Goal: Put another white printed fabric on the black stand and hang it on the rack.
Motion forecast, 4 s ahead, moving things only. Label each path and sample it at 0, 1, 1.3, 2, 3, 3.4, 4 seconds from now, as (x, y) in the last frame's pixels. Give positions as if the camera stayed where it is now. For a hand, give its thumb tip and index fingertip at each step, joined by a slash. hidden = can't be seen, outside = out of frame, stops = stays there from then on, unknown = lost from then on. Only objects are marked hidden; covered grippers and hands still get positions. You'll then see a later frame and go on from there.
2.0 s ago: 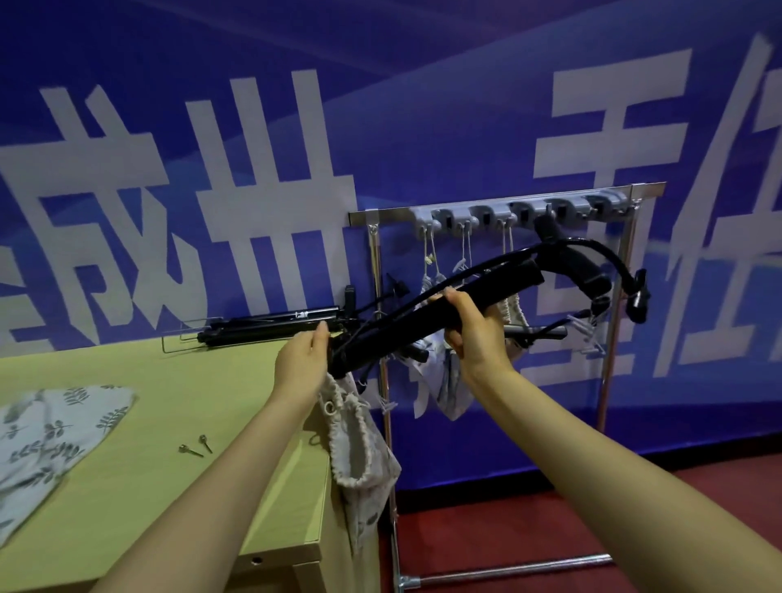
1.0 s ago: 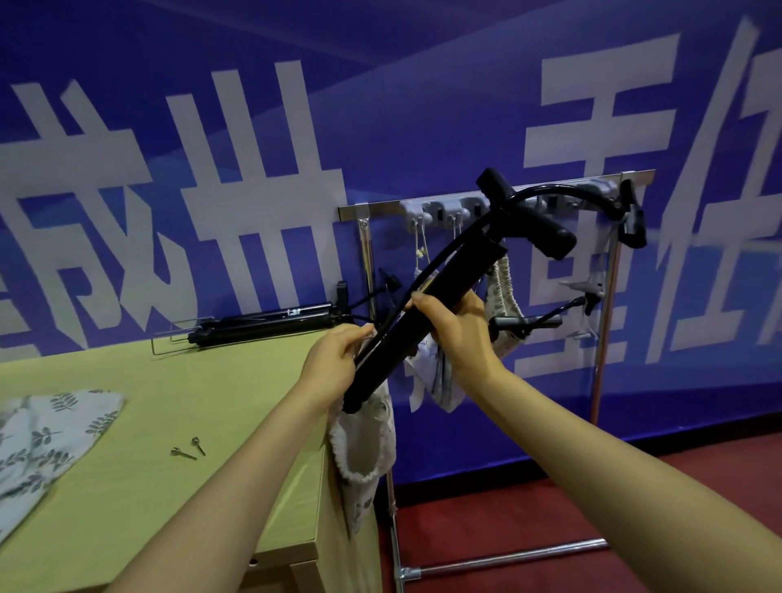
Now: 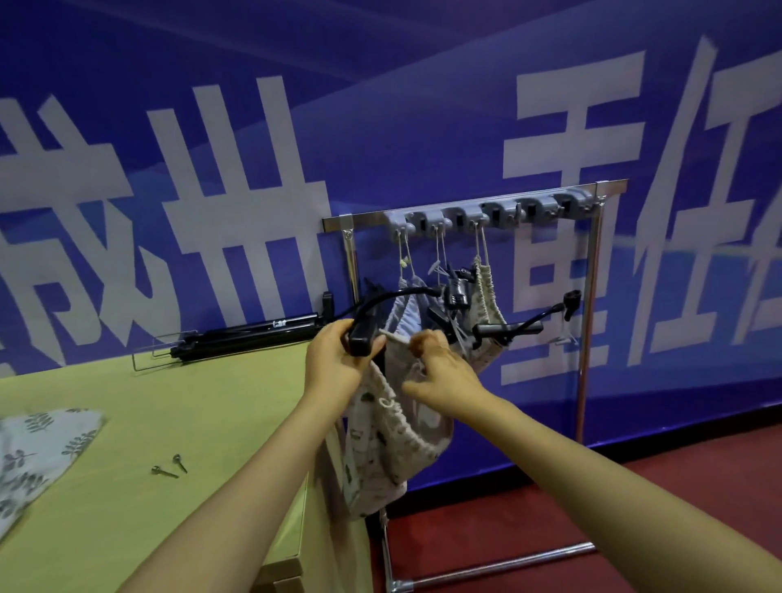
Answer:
black hand pump with hose: (364, 336) (369, 367) (398, 398) (532, 430) (547, 372) (573, 370) (523, 364)
white printed drawstring bag: (385, 434) (400, 440) (431, 447) (541, 384) (613, 402) (636, 434) (544, 410)
left hand: (392, 340)/(375, 334) (380, 359)/(362, 343) (408, 428)/(385, 354) (545, 390)/(518, 361) (565, 299)/(548, 293) (562, 317)/(568, 326) (580, 348)/(562, 328)
right hand: (406, 379)/(409, 346) (460, 314)/(458, 331) (466, 310)/(461, 324) (569, 297)/(555, 309) (601, 277)/(589, 293) (599, 278)/(592, 297) (566, 264)/(566, 285)

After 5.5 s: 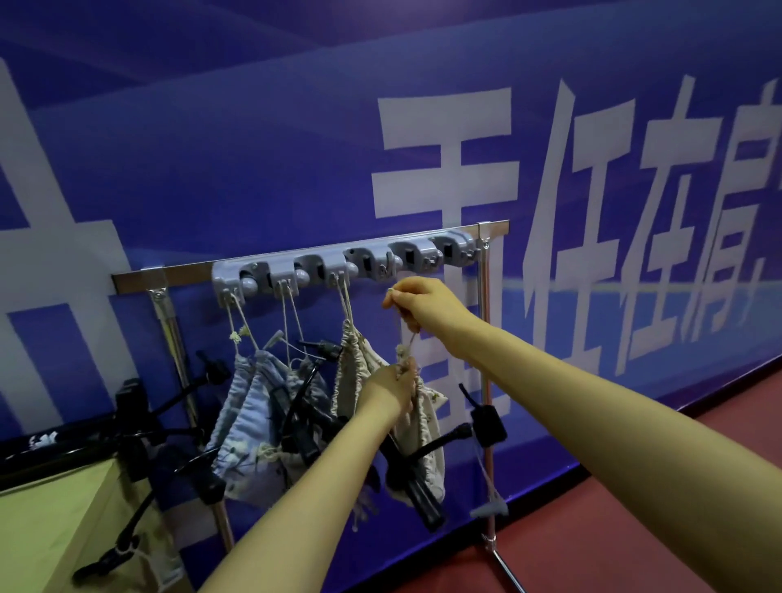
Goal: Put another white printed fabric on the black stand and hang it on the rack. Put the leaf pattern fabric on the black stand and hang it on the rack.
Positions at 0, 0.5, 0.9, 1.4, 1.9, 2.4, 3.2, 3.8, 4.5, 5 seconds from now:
black hand pump with hose: (409, 477) (371, 410) (365, 408) (369, 426) (399, 399) stops
white printed drawstring bag: (422, 428) (436, 397) (419, 398) (406, 419) (411, 429) stops
left hand: (408, 358)/(404, 384) (389, 297)/(390, 325) (387, 292)/(386, 326) (388, 348)/(376, 341) (272, 403)/(280, 406) outside outside outside unknown
right hand: (397, 292)/(385, 308) (409, 266)/(391, 239) (398, 258)/(388, 247) (385, 299)/(383, 299) (268, 364)/(287, 345) outside outside outside outside (10, 474)/(43, 448)

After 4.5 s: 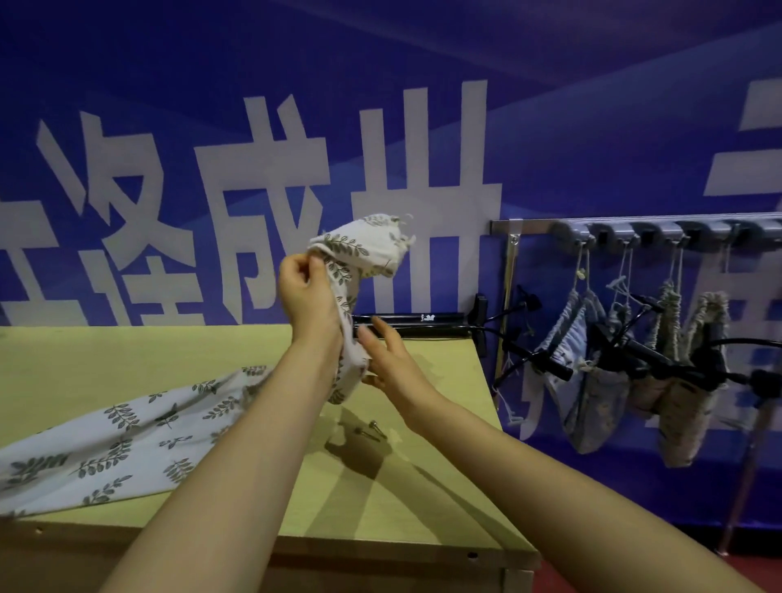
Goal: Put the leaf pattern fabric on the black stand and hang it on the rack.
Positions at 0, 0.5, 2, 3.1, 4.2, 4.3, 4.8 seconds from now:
leaf pattern drawstring bag: (346, 293) (556, 336) (587, 459) (619, 487) (562, 517) stops
small metal inflation needle: (376, 429) (376, 429) (376, 429) (376, 429) (376, 429) (376, 429) (423, 402)
left hand: (312, 253)/(321, 259) (465, 297)/(473, 296) (527, 379)/(544, 385) (523, 417)/(549, 400) (462, 428)/(466, 418) (462, 433)/(468, 423) (453, 444)/(462, 431)
right hand: (354, 327)/(370, 315) (577, 300)/(565, 297) (558, 402)/(550, 399) (643, 439)/(623, 425) (384, 405)/(377, 397) (380, 413)/(374, 403) (376, 418)/(369, 413)

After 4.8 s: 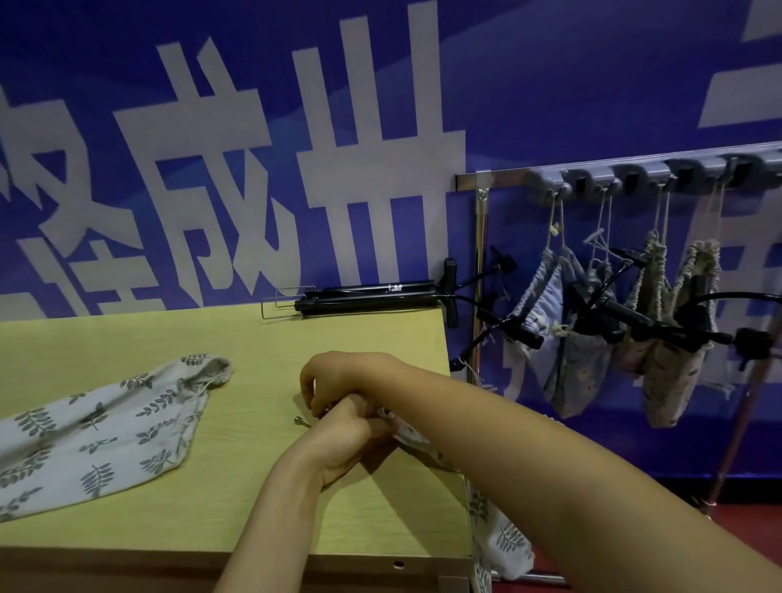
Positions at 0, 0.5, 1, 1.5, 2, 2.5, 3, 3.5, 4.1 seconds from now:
leaf pattern drawstring bag: (489, 520) (493, 477) (510, 443) (479, 419) (463, 393) (459, 395) (467, 385) (499, 405) (486, 427)
black hand pump with hose: (371, 304) (371, 304) (371, 304) (371, 304) (369, 304) (367, 308) (402, 298) (459, 284) (645, 246)
small metal inflation needle: (360, 386) (409, 352) hidden hidden hidden hidden hidden hidden hidden
left hand: (392, 432)/(405, 416) (403, 406)/(421, 377) (472, 366)/(482, 346) (398, 333)/(413, 334) (383, 320)/(404, 328) (377, 322)/(398, 332) (401, 258)/(407, 297) (440, 245)/(453, 281) (386, 286)/(439, 314)
right hand: (315, 407)/(309, 401) (392, 336)/(388, 337) (504, 410)/(500, 413) (438, 304)/(438, 288) (417, 313)/(423, 292) (410, 309)/(418, 300) (483, 311)/(480, 277) (503, 327)/(490, 335) (629, 222)/(625, 228)

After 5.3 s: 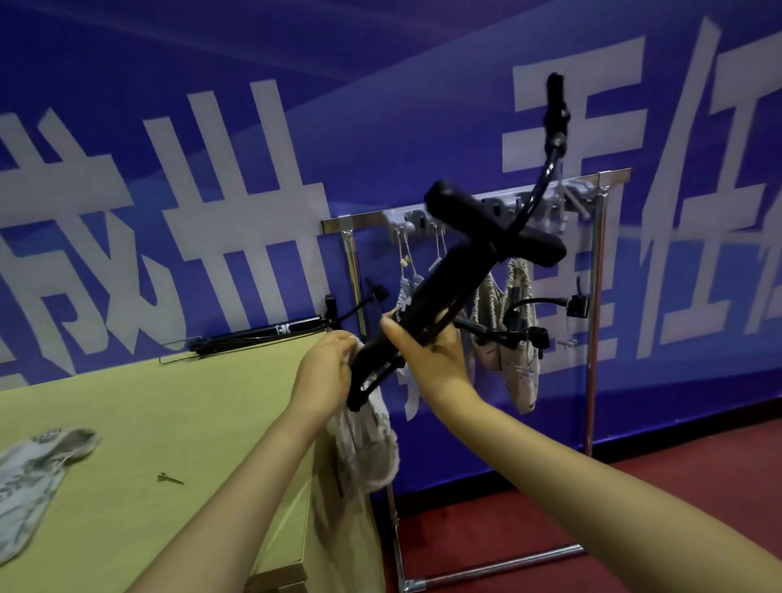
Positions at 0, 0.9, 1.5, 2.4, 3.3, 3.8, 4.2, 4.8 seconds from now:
leaf pattern drawstring bag: (364, 434) (422, 442) (397, 407) (413, 410) (452, 443) (453, 440) (465, 445) (479, 467)
black hand pump with hose: (434, 300) (402, 363) (374, 440) (393, 441) (425, 522) (455, 513) (466, 516) (411, 540)
left hand: (343, 355)/(361, 344) (343, 313)/(373, 313) (351, 302)/(371, 296) (358, 320)/(363, 316) (371, 365)/(372, 369) (432, 367)/(429, 367) (444, 363)/(448, 379) (456, 343)/(463, 365)
right hand: (385, 326)/(396, 315) (409, 363)/(403, 357) (406, 398)/(406, 388) (427, 400)/(438, 404) (451, 357)/(448, 360) (454, 346)/(441, 353) (449, 342)/(444, 346) (457, 355)/(461, 366)

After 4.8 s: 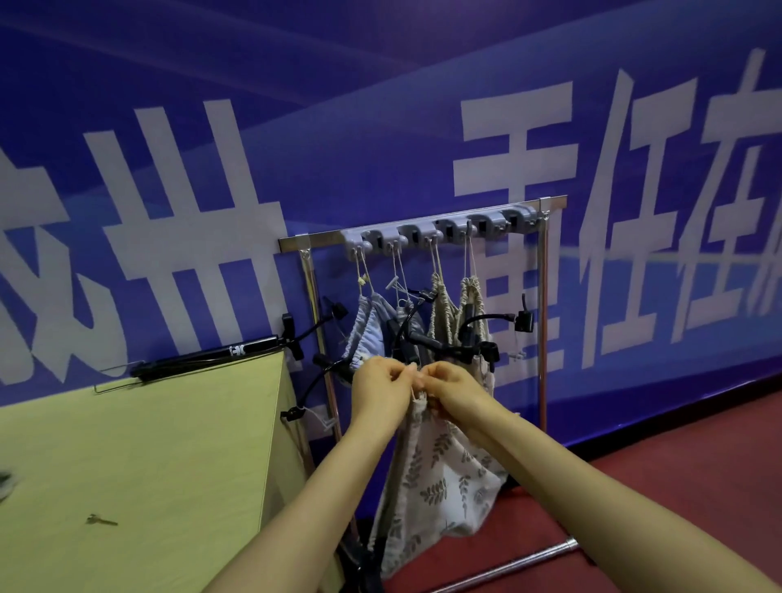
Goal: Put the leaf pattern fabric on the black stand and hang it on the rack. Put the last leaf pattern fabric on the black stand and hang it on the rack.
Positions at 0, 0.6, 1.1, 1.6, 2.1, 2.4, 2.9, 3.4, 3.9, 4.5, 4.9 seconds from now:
leaf pattern drawstring bag: (437, 483) (455, 454) (560, 451) (564, 388) (534, 356) (529, 353) (510, 375) (512, 358) stops
leaf pattern drawstring bag: (5, 485) (5, 485) (5, 485) (5, 485) (5, 485) (5, 485) (5, 485) (5, 485) (5, 485) outside outside
black hand pump with hose: (367, 562) (390, 499) (509, 474) (553, 357) (486, 295) (476, 304) (461, 328) (499, 340) (499, 340) hidden hidden
left hand: (410, 359)/(417, 381) (448, 331)/(461, 333) (533, 457)/(518, 464) (551, 324)/(547, 334) (502, 283)/(500, 284) (497, 286)/(492, 289) (477, 307)/(477, 309) (442, 285)/(449, 314) (164, 397)/(174, 422) outside outside
right hand: (411, 371)/(415, 382) (471, 339)/(463, 348) (559, 299)/(545, 304) (533, 232)/(528, 238) (503, 212)/(501, 217) (495, 214)/(494, 218) (511, 242)/(506, 247) (468, 226)/(462, 240) (192, 388)/(202, 402) (83, 513)/(100, 502) (106, 467)/(100, 478)

